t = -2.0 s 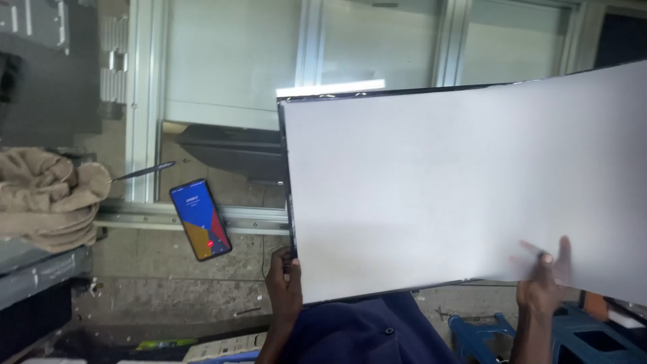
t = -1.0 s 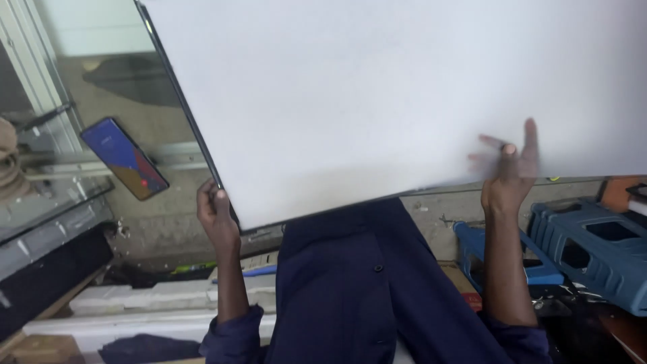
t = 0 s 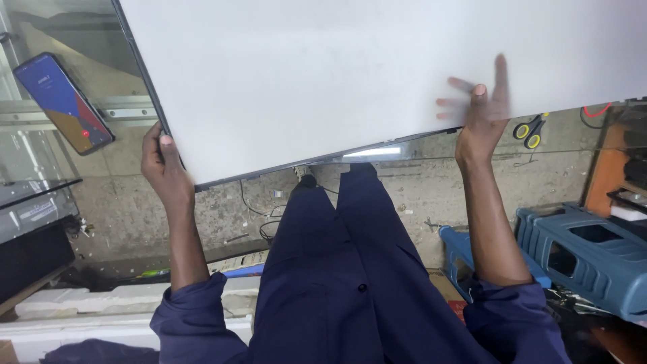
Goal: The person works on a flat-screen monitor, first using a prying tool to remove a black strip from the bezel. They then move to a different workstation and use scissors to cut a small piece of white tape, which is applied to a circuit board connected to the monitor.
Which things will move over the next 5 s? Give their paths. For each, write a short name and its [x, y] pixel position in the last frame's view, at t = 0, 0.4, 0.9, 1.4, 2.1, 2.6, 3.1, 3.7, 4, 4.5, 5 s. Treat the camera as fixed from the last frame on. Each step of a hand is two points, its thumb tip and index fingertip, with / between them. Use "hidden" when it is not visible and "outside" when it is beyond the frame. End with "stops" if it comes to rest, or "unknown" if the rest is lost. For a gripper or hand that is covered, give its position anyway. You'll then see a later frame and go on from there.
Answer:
white diffuser sheet: [399, 35] [396, 29] [387, 27] [367, 31] outside outside outside outside outside outside outside
left hand: [164, 136]/[162, 122] [347, 144]/[342, 134] [386, 136]/[384, 134] [382, 135]/[384, 133] [420, 117]/[418, 115] [432, 107]/[429, 105] [431, 110]/[424, 108] [428, 119]/[428, 114] [428, 112]/[428, 106] [424, 113]/[421, 107] [421, 113]/[419, 106]
right hand: [482, 85]/[506, 59] [494, 74]/[509, 50] [474, 85]/[484, 59] [473, 111]/[466, 126] [578, 95]/[564, 125] [602, 80]/[617, 60] [638, 79]/[641, 76] [594, 97]/[599, 93] [611, 85]/[620, 78] [593, 86]/[595, 87] [588, 87]/[591, 85]

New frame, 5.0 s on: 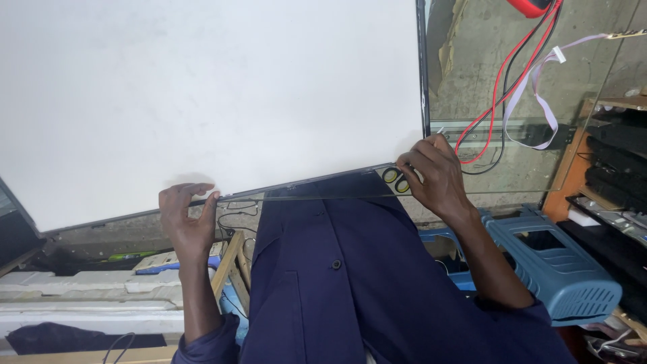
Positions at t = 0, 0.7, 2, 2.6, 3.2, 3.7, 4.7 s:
white diffuser sheet: [202, 69] [206, 66] [201, 55] [181, 7] [184, 11] outside outside
left hand: [218, 189]/[210, 185] [218, 186]/[211, 183] [190, 172]/[190, 172] [215, 165]/[217, 164] [226, 135]/[230, 136] [242, 93]/[250, 88] outside
right hand: [399, 162]/[397, 162] [398, 162]/[402, 163] [438, 66]/[432, 59] outside outside outside outside

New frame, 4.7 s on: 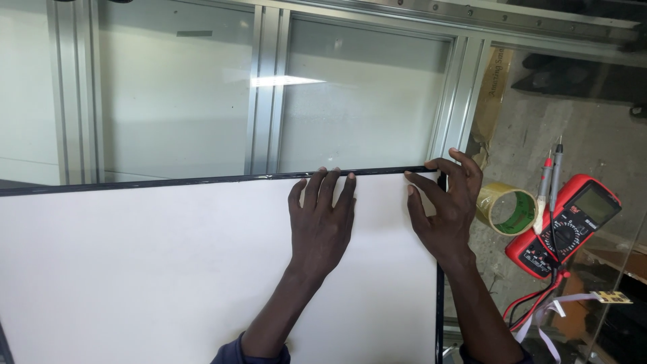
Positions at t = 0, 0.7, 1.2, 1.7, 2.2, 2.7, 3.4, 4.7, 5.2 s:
white diffuser sheet: [222, 288] [228, 301] [222, 298] [228, 297] stops
thin black strip: [394, 170] [394, 170] [394, 170] [394, 170] [394, 170] [419, 175] [417, 179] [404, 206] [412, 194]
left hand: [350, 200]/[353, 178] [350, 206]/[353, 186] [349, 218]/[352, 197] [403, 178]/[393, 177] [403, 180]/[395, 178] [407, 174]/[397, 175] [405, 181]/[402, 172] [392, 190]/[390, 190] [392, 191]/[389, 187]
right hand: [414, 184]/[408, 177] [424, 186]/[425, 170] [437, 183]/[448, 158] [430, 184]/[424, 173] [428, 186]/[425, 176] [438, 176]/[438, 173] [436, 177]/[438, 183] [417, 215]/[408, 226] [423, 205]/[417, 209]

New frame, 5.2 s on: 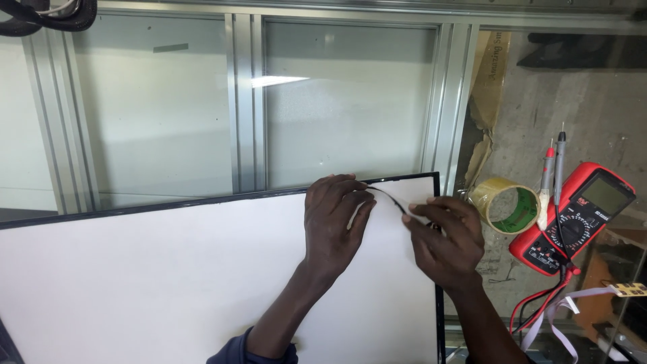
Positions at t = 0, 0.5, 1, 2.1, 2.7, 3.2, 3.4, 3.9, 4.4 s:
thin black strip: [396, 202] [397, 179] [402, 178] [392, 186] [392, 186] [392, 186] hidden hidden hidden
left hand: [374, 201]/[371, 197] [378, 188]/[377, 174] [391, 177]/[382, 178] [358, 201]/[367, 180] outside outside outside outside outside
right hand: [408, 214]/[400, 220] [424, 181]/[420, 169] [420, 179]/[416, 164] [452, 194]/[440, 166] [338, 319]/[328, 286] outside outside outside outside

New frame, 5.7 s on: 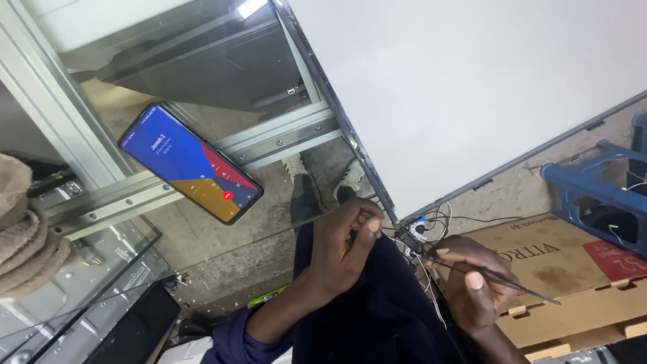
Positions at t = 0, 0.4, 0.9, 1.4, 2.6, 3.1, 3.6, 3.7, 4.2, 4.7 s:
black tweezers: [490, 277] [482, 258] stops
left hand: [376, 220]/[384, 223] [390, 210]/[389, 230] stops
right hand: [470, 274]/[442, 255] [440, 234]/[429, 230] [445, 226]/[433, 228] stops

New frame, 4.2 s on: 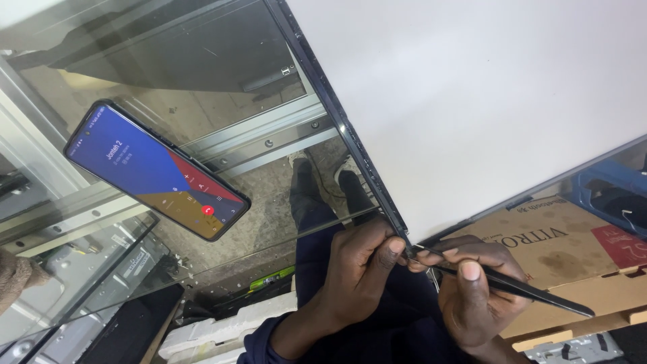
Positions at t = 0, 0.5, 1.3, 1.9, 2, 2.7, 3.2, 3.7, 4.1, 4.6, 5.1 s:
black tweezers: [508, 283] [508, 283] [509, 282] [509, 282] [509, 283] [509, 285] [507, 286] [501, 281] [499, 278] [505, 274] [454, 251]
left hand: [398, 240]/[400, 260] [398, 242]/[402, 261] [398, 240]/[400, 262] [398, 240]/[400, 259] [399, 241]/[402, 259] [398, 242]/[402, 259] [399, 241]/[400, 261] [415, 252]/[412, 246] [410, 250]/[392, 257] [398, 247]/[384, 263] [390, 247]/[388, 263]
right hand: [466, 258]/[449, 255] [466, 258]/[451, 255] [465, 258]/[450, 252] [466, 257]/[449, 251] [465, 258]/[450, 253] [463, 259]/[449, 254] [463, 262]/[448, 255] [458, 259]/[448, 256] [455, 258]/[441, 255] [462, 258]/[447, 254] [425, 255]/[422, 229]

